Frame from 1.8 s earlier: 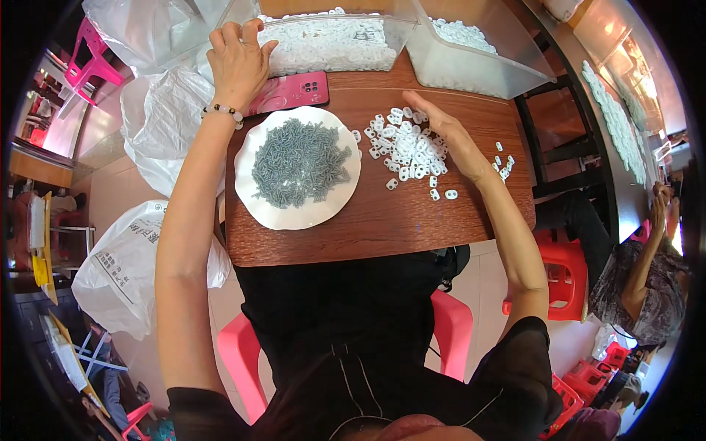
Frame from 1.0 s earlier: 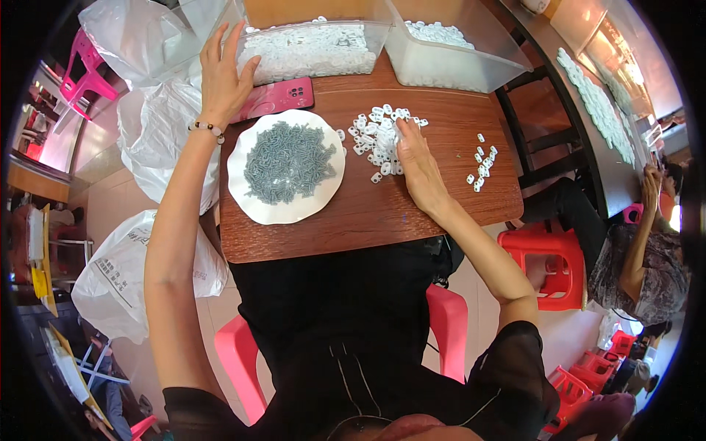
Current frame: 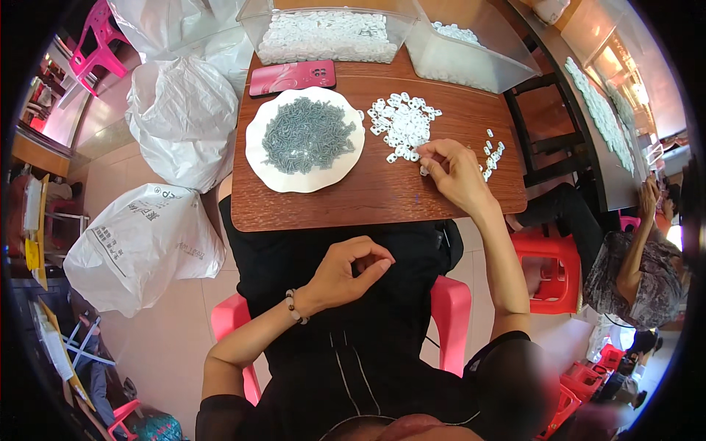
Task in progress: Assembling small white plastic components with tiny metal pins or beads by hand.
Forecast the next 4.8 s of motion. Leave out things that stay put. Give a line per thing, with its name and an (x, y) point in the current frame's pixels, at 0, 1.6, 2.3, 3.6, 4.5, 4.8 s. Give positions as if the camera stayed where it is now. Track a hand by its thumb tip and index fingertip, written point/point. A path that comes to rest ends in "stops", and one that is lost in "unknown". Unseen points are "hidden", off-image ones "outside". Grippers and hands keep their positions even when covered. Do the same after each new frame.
white two-hole plastic insert: (425, 166) (411, 194) (415, 202) (390, 175) hidden hidden
left hand: (385, 264)/(387, 261) (372, 234)/(372, 232) (322, 157)/(318, 147) (310, 122)/(315, 126) (321, 142)/(326, 147) (319, 142)/(326, 148)
right hand: (428, 158)/(426, 150) (417, 190)/(411, 188) (420, 201)/(417, 197) (395, 173)/(393, 168) (340, 146)/(333, 140) (336, 147)/(333, 141)

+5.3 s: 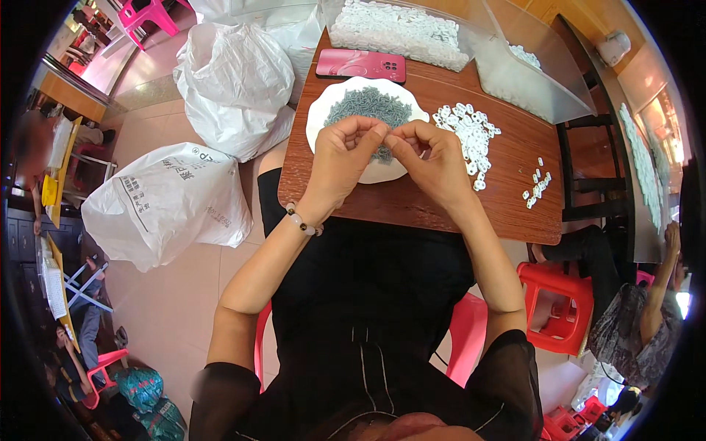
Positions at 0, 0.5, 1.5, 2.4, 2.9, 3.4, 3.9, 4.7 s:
tiny metal spring: hidden hidden (411, 149) (446, 211) (444, 213) (445, 215) hidden hidden
left hand: (385, 129)/(388, 130) (384, 135)/(384, 139) (400, 153)/(397, 151) (442, 208)/(438, 211) (441, 211)/(438, 215) stops
right hand: (391, 142)/(392, 140) (392, 149)/(396, 148) (414, 164)/(415, 164) (460, 216)/(456, 210) (458, 216)/(454, 217) (459, 220)/(454, 227) (454, 221)/(453, 228) (451, 223)/(452, 228)

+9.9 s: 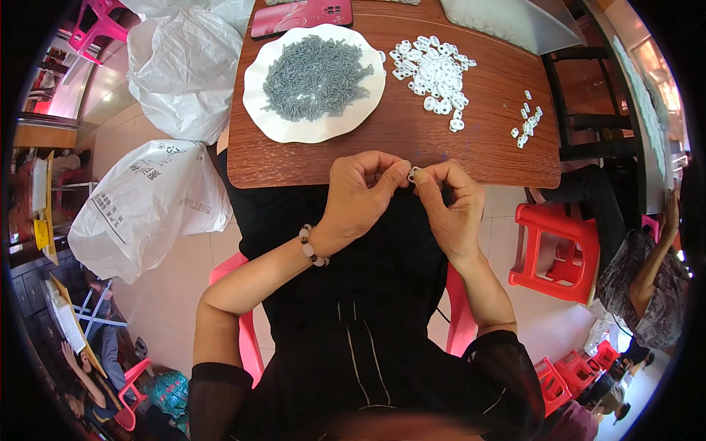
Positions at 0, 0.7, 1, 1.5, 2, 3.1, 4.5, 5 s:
white two-hole plastic insert: (414, 174) (419, 172) (415, 175) (419, 173) (424, 172) (418, 175) (472, 157) (501, 157)
tiny metal spring: hidden hidden hidden (411, 167) (417, 165) (414, 169) (467, 148) (497, 147)
left hand: (406, 166)/(407, 173) (408, 161)/(411, 170) (409, 165)/(409, 173) (407, 156)/(413, 171) (401, 154)/(411, 160) (411, 168)/(412, 171) (420, 157)/(424, 147) (453, 125)/(453, 116)
right hand: (418, 176)/(423, 181) (423, 173)/(424, 178) (419, 177)/(423, 182) (421, 174)/(425, 180) (426, 174)/(429, 180) (422, 178)/(425, 181) (478, 159)/(472, 166) (510, 159)/(501, 165)

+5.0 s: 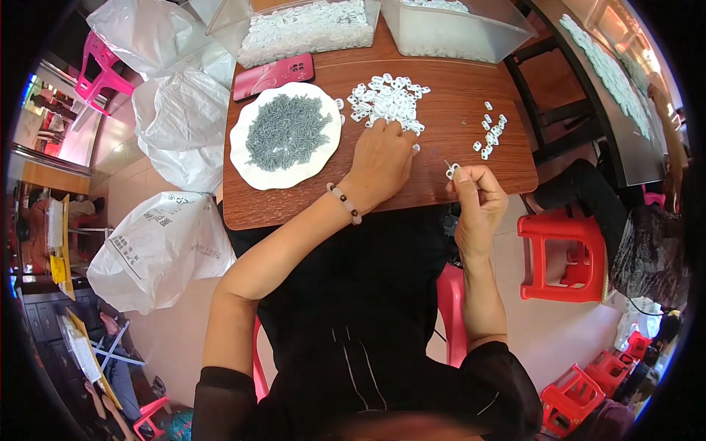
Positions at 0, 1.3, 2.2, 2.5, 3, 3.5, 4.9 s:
white two-hole plastic insert: (452, 172) (415, 191) (412, 192) (409, 192) (406, 194) (405, 203) (407, 205)
tiny metal spring: (447, 163) (407, 185) (406, 187) hidden hidden hidden hidden
white oval plastic housing: hidden (396, 177) (397, 181) (400, 186) (394, 190) (392, 198) (392, 199)
left hand: (413, 152)/(411, 144) (390, 168)/(397, 187) (391, 173)/(399, 186) (394, 180)/(402, 189) (391, 182)/(400, 193) (393, 190)/(399, 202) (398, 198)/(402, 214)
right hand: (461, 171)/(455, 179) (422, 190)/(421, 199) (417, 190)/(419, 200) (413, 191)/(414, 199) (409, 197)/(408, 194) (405, 204)/(392, 177) (408, 211)/(393, 182)

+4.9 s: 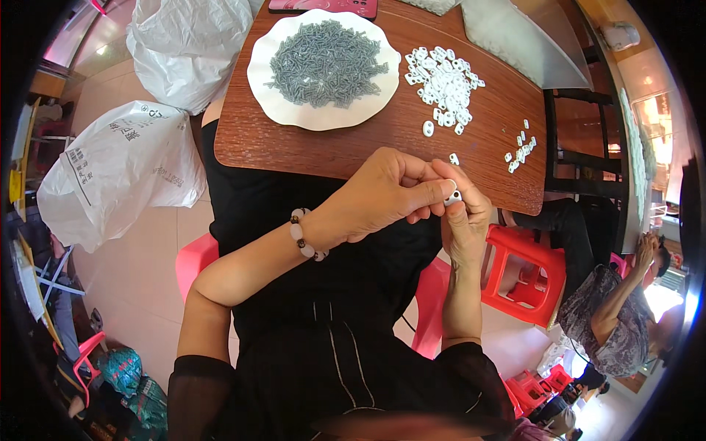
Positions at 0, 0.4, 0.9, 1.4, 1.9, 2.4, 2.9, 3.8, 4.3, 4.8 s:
white two-hole plastic insert: (455, 197) (454, 201) (454, 200) (456, 202) (446, 187) (442, 180) (438, 183) (434, 183) (438, 185) (450, 199)
white oval plastic housing: (449, 189) (449, 195) (447, 196) (449, 196) (440, 180) (435, 175) (433, 177) (429, 177) (432, 177) (445, 192)
left hand: (454, 189)/(447, 204) (449, 194)/(449, 209) (445, 195)/(445, 209) (445, 194)/(452, 199) (435, 180)/(439, 191) (431, 174)/(435, 184) (428, 174)/(434, 184) (424, 175)/(425, 189) (429, 174)/(430, 187) (443, 188)/(439, 205)
right hand: (456, 205)/(438, 165) (458, 214)/(433, 175) (456, 212)/(433, 175) (459, 213)/(434, 175) (444, 192)/(450, 186) (445, 184)/(443, 186) (443, 187)/(443, 192) (438, 188)/(438, 193) (440, 192)/(442, 189) (456, 210)/(430, 170)

